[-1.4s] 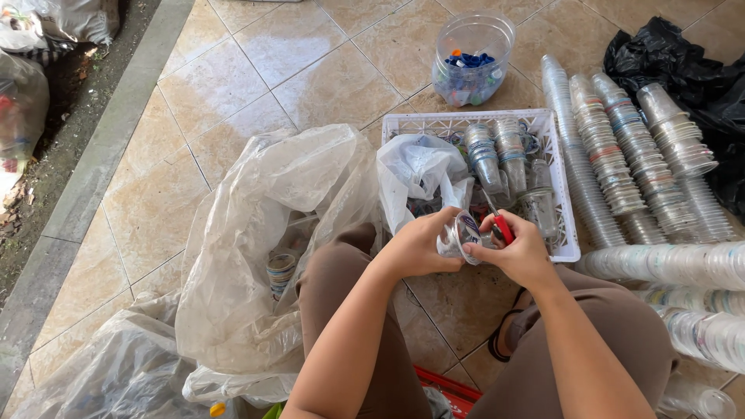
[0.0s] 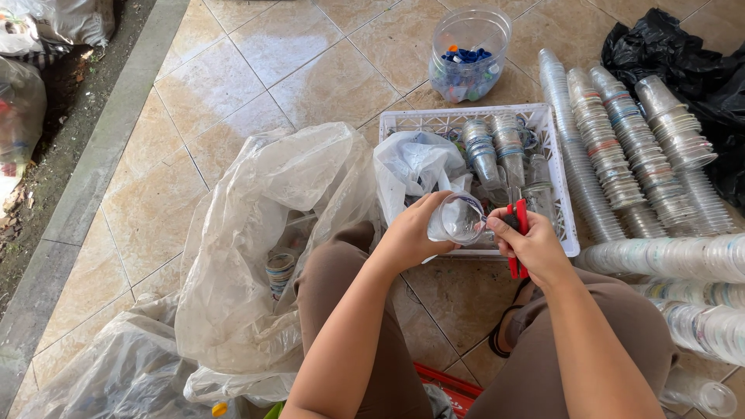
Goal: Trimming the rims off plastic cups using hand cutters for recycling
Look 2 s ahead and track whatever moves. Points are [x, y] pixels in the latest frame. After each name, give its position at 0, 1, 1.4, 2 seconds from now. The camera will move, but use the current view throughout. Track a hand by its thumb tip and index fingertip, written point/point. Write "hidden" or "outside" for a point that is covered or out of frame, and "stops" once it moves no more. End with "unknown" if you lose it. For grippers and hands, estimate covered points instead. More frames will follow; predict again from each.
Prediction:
clear plastic cup: [456, 219] [465, 226] [460, 229] [455, 236]
left hand: [455, 245]/[451, 195] [467, 242]/[469, 180] [458, 252]/[462, 197] [457, 262]/[462, 211]
right hand: [493, 220]/[492, 221] [470, 238]/[486, 231] [474, 231]/[479, 234] [479, 241]/[484, 253]

